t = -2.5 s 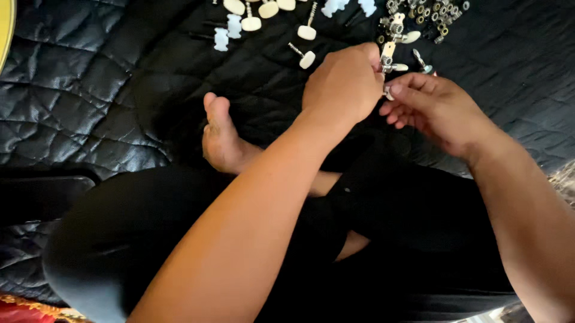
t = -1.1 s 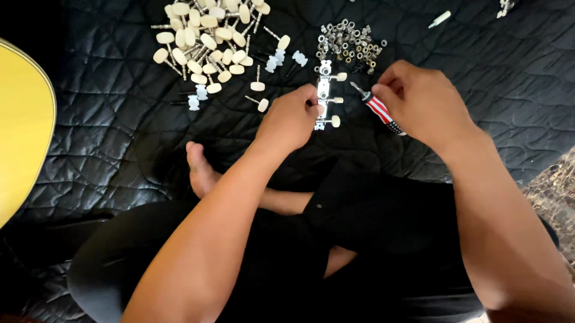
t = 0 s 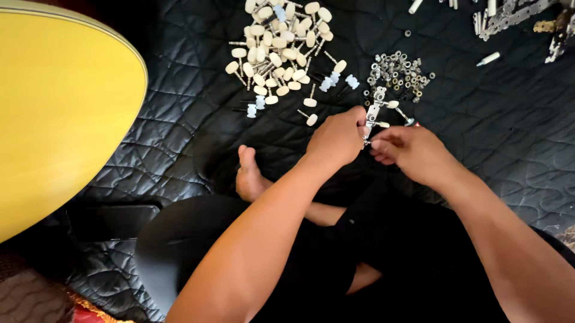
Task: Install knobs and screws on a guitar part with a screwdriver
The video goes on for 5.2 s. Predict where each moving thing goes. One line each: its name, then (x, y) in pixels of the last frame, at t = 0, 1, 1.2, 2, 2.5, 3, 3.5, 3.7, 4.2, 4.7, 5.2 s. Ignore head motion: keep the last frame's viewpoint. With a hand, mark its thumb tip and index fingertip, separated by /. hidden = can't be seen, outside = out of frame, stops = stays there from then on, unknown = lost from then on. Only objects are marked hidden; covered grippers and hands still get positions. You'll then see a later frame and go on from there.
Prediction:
cream tuning knob with metal shaft: (374, 144) (377, 139) (374, 136) (391, 107) (359, 77) (331, 51) stops
cream tuning knob with metal shaft: hidden hidden hidden hidden hidden (346, 58) (384, 141) (385, 142) (379, 142) (376, 143) (373, 143)
right hand: (375, 146)/(370, 145) (376, 146)/(377, 137) (376, 140)/(376, 134) (388, 115)/(388, 106) (310, 76)/(315, 59) (350, 65)/(339, 54) (387, 144)/(386, 134) (386, 144)/(385, 136) (380, 143)/(380, 135) (377, 142)/(378, 137) (373, 144)/(376, 139)

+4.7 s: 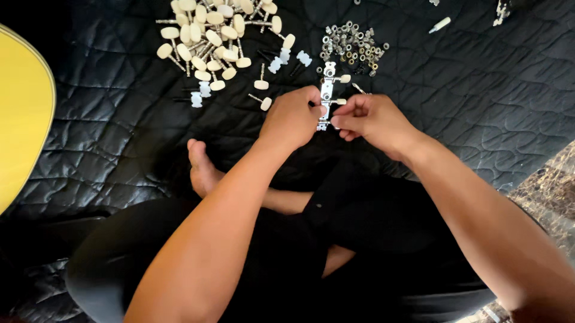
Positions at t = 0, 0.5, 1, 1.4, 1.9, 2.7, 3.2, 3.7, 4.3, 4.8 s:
right hand: (336, 122)/(337, 117) (331, 124)/(335, 119) (369, 94)/(372, 99) (384, 87)/(383, 80) (385, 78)/(387, 73) (362, 62)/(365, 62) (338, 51)/(325, 62) (347, 47)/(343, 42) (367, 101)/(368, 93) (375, 94)/(374, 83)

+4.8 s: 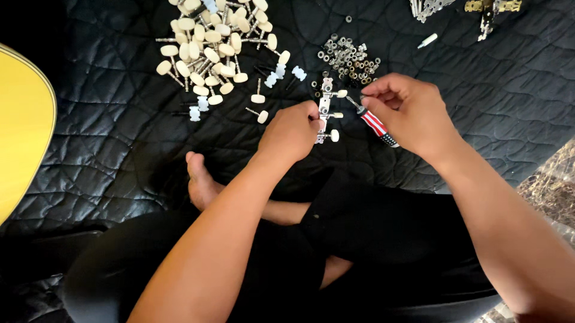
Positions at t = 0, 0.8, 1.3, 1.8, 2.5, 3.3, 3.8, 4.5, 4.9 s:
metal tuner mounting plate: (324, 109) (323, 109) (324, 109) (323, 109) (319, 98) (334, 63) (336, 60) (341, 58) (338, 62)
cream tuning knob with metal shaft: (333, 135) (333, 135) (333, 135) (333, 136) (324, 125) (333, 103) (344, 101) stops
silver string post: hidden hidden hidden hidden hidden (356, 95) (401, 32) stops
small metal gear: (363, 97) (332, 62) hidden hidden hidden hidden hidden hidden hidden
small metal gear: hidden hidden (326, 53) (345, 128) hidden hidden hidden hidden hidden
left hand: (317, 124)/(319, 126) (317, 123)/(315, 127) (318, 122)/(316, 129) (316, 122)/(316, 128) (310, 107)/(312, 117) (332, 78)/(335, 84) (334, 78)/(335, 85) (336, 78)/(337, 89) (334, 82)/(336, 90)
right hand: (369, 105)/(367, 95) (339, 69)/(337, 64) (330, 55)/(328, 53) (351, 132)/(348, 132) (348, 120)/(336, 127) (374, 101)/(367, 94) (448, 43)/(427, 35) (423, 8)/(418, 11) (462, 18)/outside

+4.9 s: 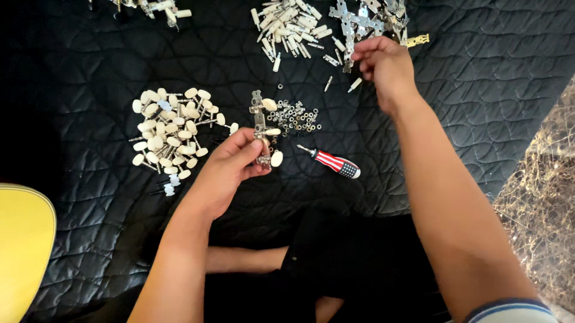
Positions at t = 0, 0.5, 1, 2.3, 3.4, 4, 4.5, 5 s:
metal tuner mounting plate: (261, 128) (260, 128) (260, 127) (281, 192) (292, 158) (284, 164) stops
cream tuning knob with metal shaft: (276, 159) (277, 159) (278, 157) (289, 250) (306, 189) (293, 189) (292, 189) hidden
silver string post: (332, 59) (330, 59) (343, 59) (309, 226) hidden hidden hidden hidden
small metal gear: hidden hidden hidden hidden hidden (299, 186) (282, 181) hidden
left hand: (261, 144)/(265, 149) (260, 144)/(264, 149) (261, 142)/(265, 148) (291, 211)/(301, 215) (288, 173)/(289, 175) (276, 176)/(281, 176) stops
right hand: (369, 63)/(357, 51) (337, 63)/(335, 56) (347, 60)/(347, 57) (326, 224)/(325, 222) (357, 167)/(342, 158) (304, 190)/(298, 179) (290, 184)/(284, 178) (285, 188)/(279, 187)

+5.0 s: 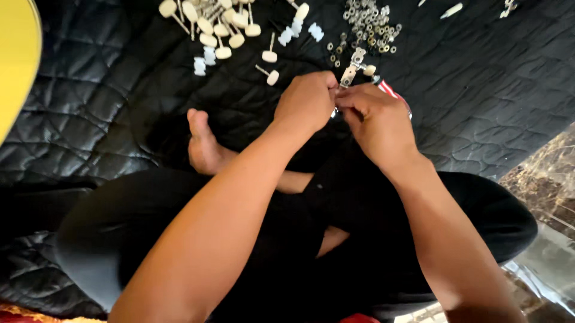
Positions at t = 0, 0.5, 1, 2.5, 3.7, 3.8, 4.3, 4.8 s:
metal tuner mounting plate: (347, 79) (348, 81) (349, 82) (348, 81) (345, 89) (345, 91) (347, 86) (350, 81)
right hand: (342, 110)/(336, 106) (341, 110)/(335, 103) (343, 111)/(338, 107) (346, 108)/(345, 103) (339, 50)/(341, 56) (335, 50)/(343, 53) (363, 58)/(365, 58) (357, 114)/(351, 105)

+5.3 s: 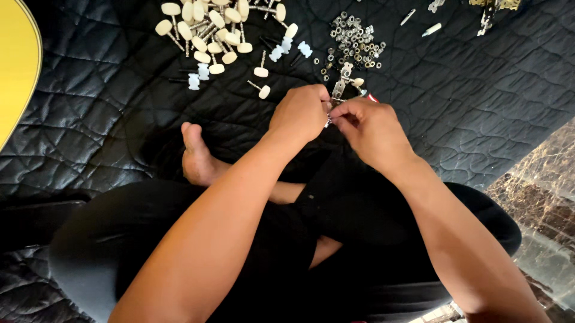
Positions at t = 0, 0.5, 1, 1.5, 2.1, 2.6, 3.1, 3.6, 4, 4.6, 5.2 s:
stars-and-stripes screwdriver: (371, 98) (371, 98) (371, 98) (364, 96) (399, 159) (369, 154) (369, 152) (366, 150) (361, 139) (360, 133) (362, 133)
right hand: (337, 123)/(332, 117) (334, 121)/(332, 117) (336, 119)/(334, 115) (356, 115)/(367, 106) (393, 176)/(402, 145) (367, 163)/(369, 150) (365, 160)/(368, 148) (364, 159)/(365, 146) (360, 149)/(367, 136) (363, 140)/(377, 130) (369, 152)/(379, 135)

